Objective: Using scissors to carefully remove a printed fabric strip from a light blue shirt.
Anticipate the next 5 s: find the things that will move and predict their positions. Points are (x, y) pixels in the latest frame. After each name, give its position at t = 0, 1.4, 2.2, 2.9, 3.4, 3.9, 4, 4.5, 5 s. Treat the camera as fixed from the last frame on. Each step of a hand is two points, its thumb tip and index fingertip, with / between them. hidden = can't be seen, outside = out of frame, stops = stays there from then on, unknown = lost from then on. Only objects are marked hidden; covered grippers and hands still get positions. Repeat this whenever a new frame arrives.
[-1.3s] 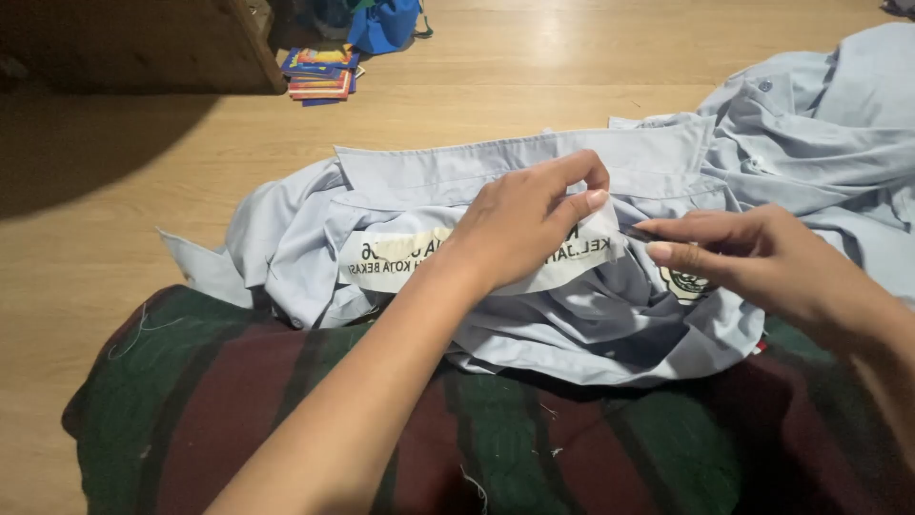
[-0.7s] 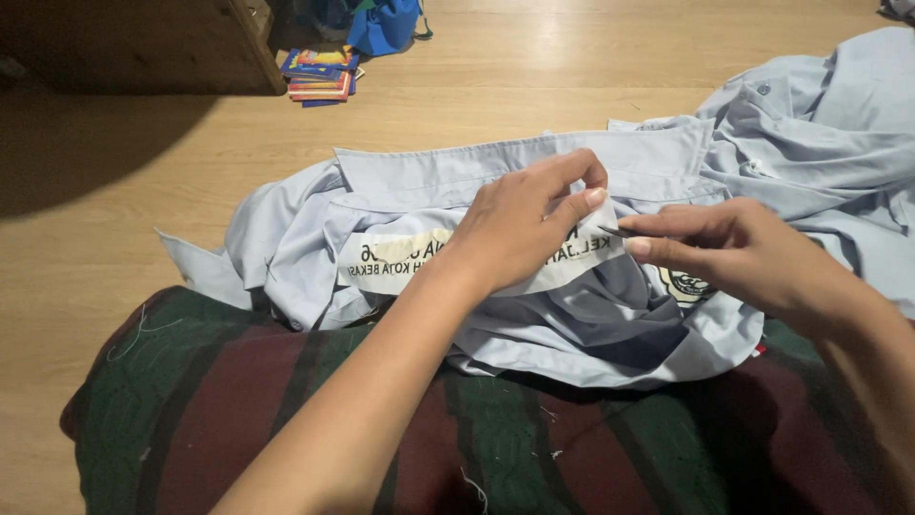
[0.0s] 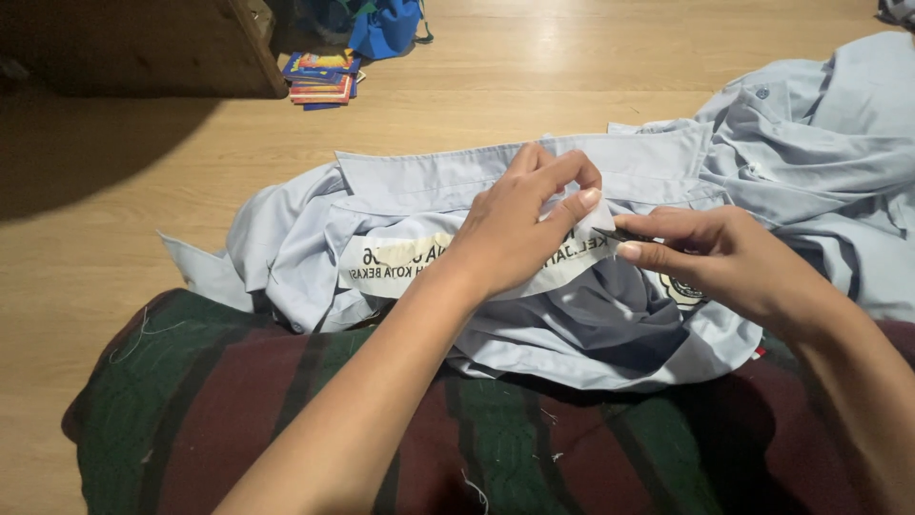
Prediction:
small black thread scissors: (620, 235) (601, 216) (591, 205) (583, 200) (589, 217) (592, 209) (589, 211) (575, 216) (576, 214)
narrow white backing strip: hidden (596, 202) (595, 190) (599, 182) (596, 201) (602, 192) (602, 192) (596, 199) (602, 201)
left hand: (590, 192)/(591, 194) (579, 184)/(579, 182) (576, 175)/(578, 180) (574, 170)/(581, 173) (522, 253)/(516, 243) (543, 245)/(529, 235) (550, 240)/(536, 233) (565, 241)/(533, 245) (568, 239)/(543, 237)
right hand: (630, 259)/(616, 237) (605, 236)/(600, 241) (599, 220)/(600, 239) (592, 215)/(602, 244) (599, 229)/(596, 254) (606, 223)/(612, 239) (602, 222)/(611, 241) (588, 226)/(600, 257) (600, 225)/(583, 233)

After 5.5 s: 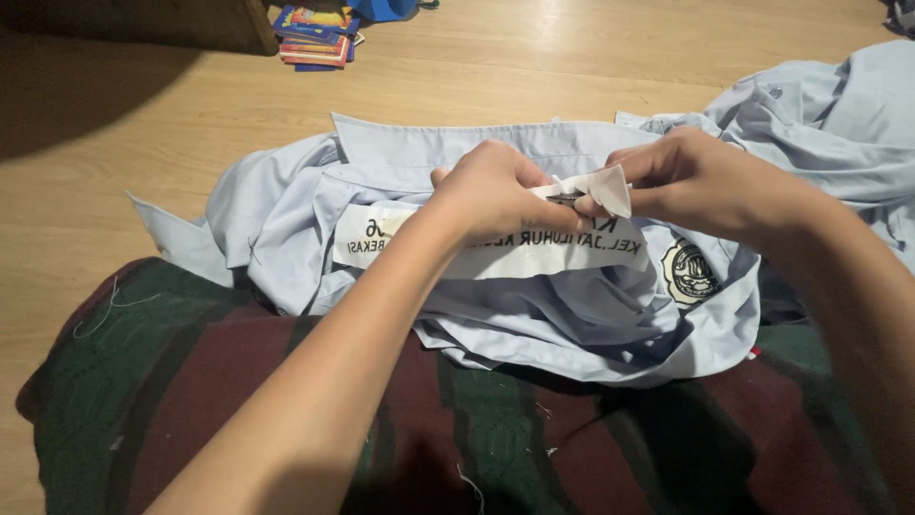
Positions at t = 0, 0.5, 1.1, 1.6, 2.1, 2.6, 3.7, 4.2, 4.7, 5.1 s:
small black thread scissors: (573, 197) (553, 206) (591, 189) (666, 192) (670, 198) hidden (723, 170) (626, 237) (693, 231) (682, 263)
torn cream backing scrap: hidden hidden hidden (252, 194) (416, 323) stops
crumpled cream backing scrap: hidden hidden hidden (458, 192) (458, 192) (404, 230) (625, 164) (682, 183) stops
narrow white backing strip: (603, 187) (580, 198) (588, 150) (625, 179) (625, 179) (625, 179) hidden hidden hidden (576, 161)
left hand: (585, 225)/(554, 222) (526, 227)/(506, 232) (520, 195)/(516, 179) (229, 150)/(243, 130) (431, 198)/(431, 201) (388, 260)/(385, 216) (403, 258)/(400, 224) (538, 268)/(525, 321) (588, 234)/(491, 205) (580, 201)/(571, 210)
right hand: (611, 213)/(582, 210) (581, 215)/(566, 227) (583, 221)/(584, 213) (628, 210)/(627, 230) (632, 219)/(630, 217) (419, 239)/(406, 204) (656, 159)/(671, 146) (606, 269)/(604, 255) (639, 238)/(670, 206) (641, 265)/(656, 270)

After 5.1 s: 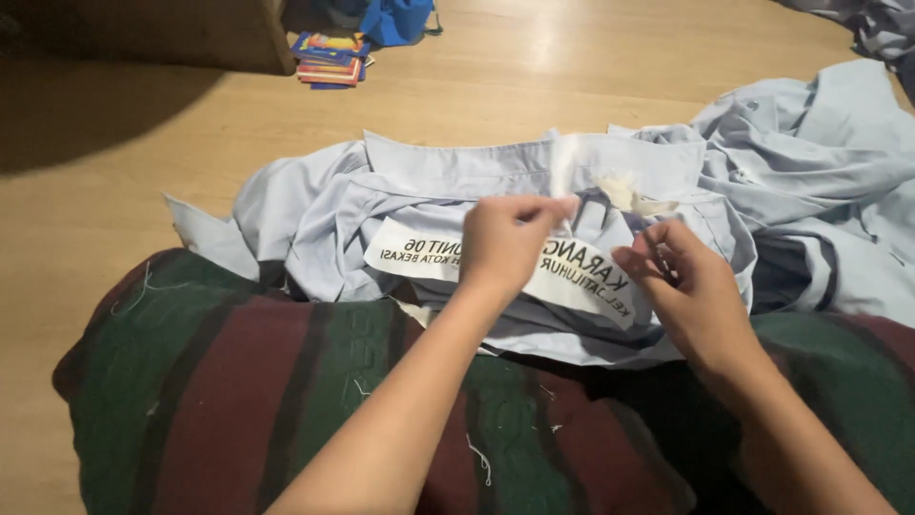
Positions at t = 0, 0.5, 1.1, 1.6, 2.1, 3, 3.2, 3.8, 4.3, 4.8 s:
small black thread scissors: (662, 260) (731, 253) (649, 228) (427, 334) (412, 297) (395, 282) (395, 289) (392, 285) stops
light blue shirt with lettered strip: (500, 257) (512, 251) (516, 254) (513, 255) (525, 254) (515, 257) stops
narrow white backing strip: (563, 172) (365, 170) (368, 182) stops
left hand: (568, 207)/(561, 216) (398, 184)/(370, 219) (424, 210)/(415, 207) (386, 237)/(380, 225) (388, 237)/(392, 253) (376, 237)/(394, 262) (365, 235)/(386, 252) stops
right hand: (626, 263)/(640, 267) (694, 254)/(694, 257) (611, 245)/(621, 224) (416, 292)/(399, 306) (411, 276)/(394, 287) (401, 258)/(382, 270) (400, 254)/(382, 280) (395, 250)/(381, 281) (391, 257)/(377, 285) (390, 250)/(378, 272)

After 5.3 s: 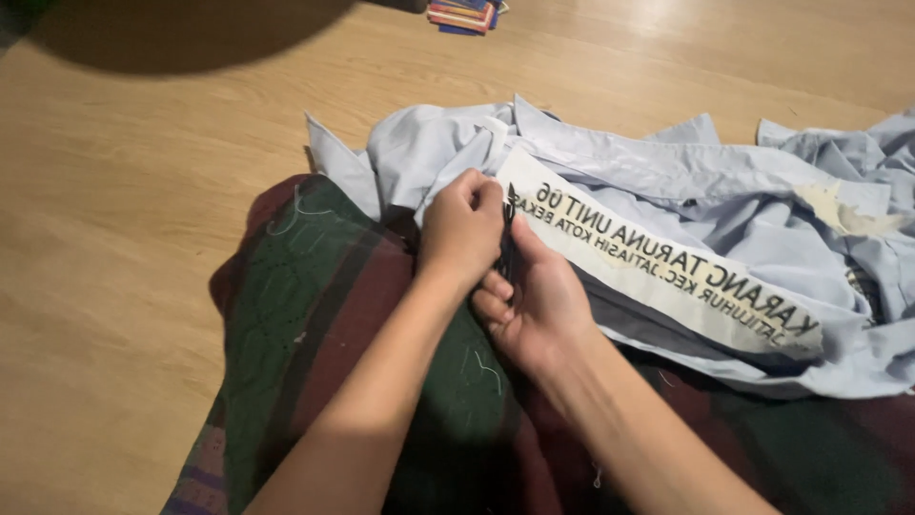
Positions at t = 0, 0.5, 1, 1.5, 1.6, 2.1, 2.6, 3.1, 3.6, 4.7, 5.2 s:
small black thread scissors: (509, 233) (522, 219) (527, 235) (526, 234) (526, 235) (528, 237) (521, 251) (518, 239) (523, 222) (526, 217) (871, 213)
short white rectangular backing piece: hidden hidden hidden hidden hidden hidden hidden hidden hidden (498, 178) (385, 123)
left hand: (492, 186)/(505, 205) (510, 193)/(523, 217) (524, 194)/(522, 214) (514, 186)/(519, 206) (515, 188)/(518, 207) (515, 185)/(519, 206) (504, 177)/(509, 194) (508, 171)/(504, 191) (502, 175)/(508, 201) (486, 178)/(493, 189) (385, 155)/(380, 130)
right hand: (518, 206)/(495, 234) (534, 204)/(505, 225) (548, 222)/(515, 238) (537, 218)/(506, 237) (540, 221)/(508, 237) (534, 224)/(506, 236) (540, 223)/(509, 244) (531, 212)/(499, 236) (536, 195)/(506, 222) (537, 189)/(511, 194) (809, 214)/(820, 195)

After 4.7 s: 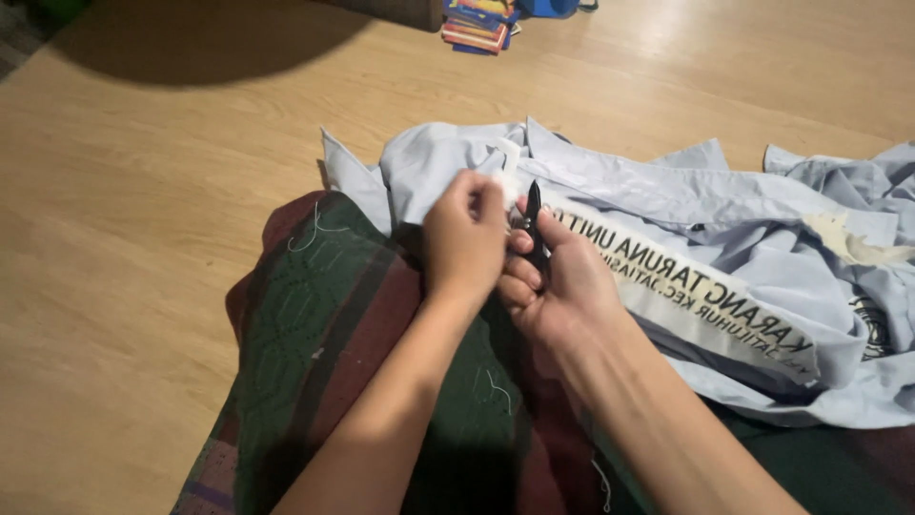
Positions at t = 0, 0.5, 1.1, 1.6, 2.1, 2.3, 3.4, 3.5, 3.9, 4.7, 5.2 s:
small black thread scissors: (533, 229) (874, 237) (838, 270) (885, 297) (828, 281) (828, 276) (849, 277) (840, 281) (820, 278) (788, 275) (778, 270)
light blue shirt with lettered strip: (629, 267) (629, 267) (651, 264) (673, 268) (674, 271) (671, 272) (657, 266) stops
short white rectangular backing piece: (506, 189) (395, 131) (382, 186) stops
left hand: (495, 189)/(501, 200) (394, 162)/(390, 138) (655, 268)/(668, 185) (754, 260)/(739, 245) (758, 279)/(738, 260) (758, 275)/(737, 255) (764, 285)/(743, 216) (766, 288)/(743, 217) (770, 291)/(752, 223) (773, 313)/(751, 203) (730, 277)/(743, 197)
right hand: (545, 201)/(519, 206) (814, 236)/(824, 217) (788, 276)/(766, 266) (865, 321)/(851, 266) (837, 303)/(797, 276) (838, 294)/(802, 277) (863, 301)/(822, 274) (856, 301)/(817, 283) (849, 300)/(815, 287) (812, 291)/(776, 296) (803, 287)/(767, 278)

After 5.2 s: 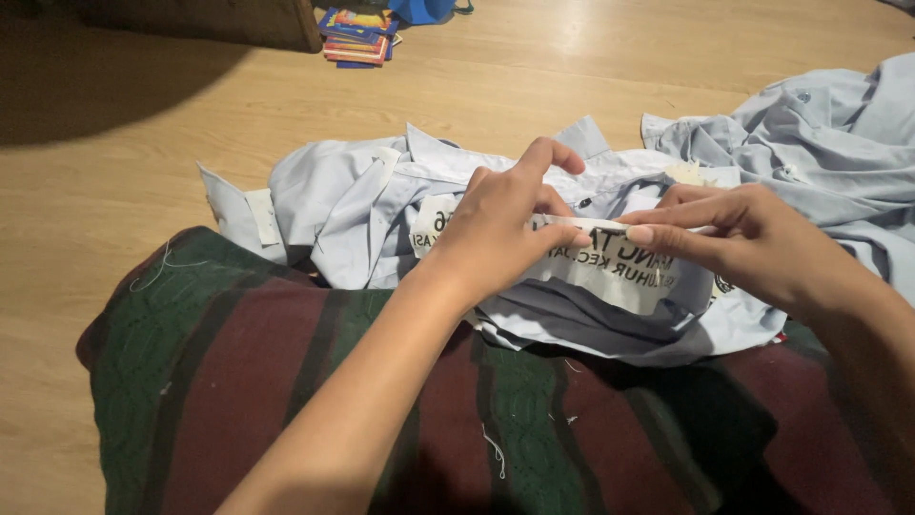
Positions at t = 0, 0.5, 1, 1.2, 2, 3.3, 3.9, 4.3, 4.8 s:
small black thread scissors: (623, 230) (653, 231) (635, 227) (628, 228) (643, 225) (621, 223) (599, 223) (580, 223) (592, 212)
left hand: (579, 243)/(573, 171) (575, 239)/(561, 168) (577, 239)/(564, 167) (579, 240)/(565, 169) (578, 238)/(562, 165) (584, 239)/(567, 164) (587, 251)/(563, 168) (587, 249)/(545, 160) (575, 240)/(555, 223)
right hand: (641, 242)/(620, 239) (672, 244)/(645, 240) (654, 238)/(628, 241) (647, 240)/(628, 244) (669, 239)/(646, 238) (643, 232)/(621, 238) (621, 231)/(599, 241) (603, 231)/(582, 233) (609, 219)/(589, 215)

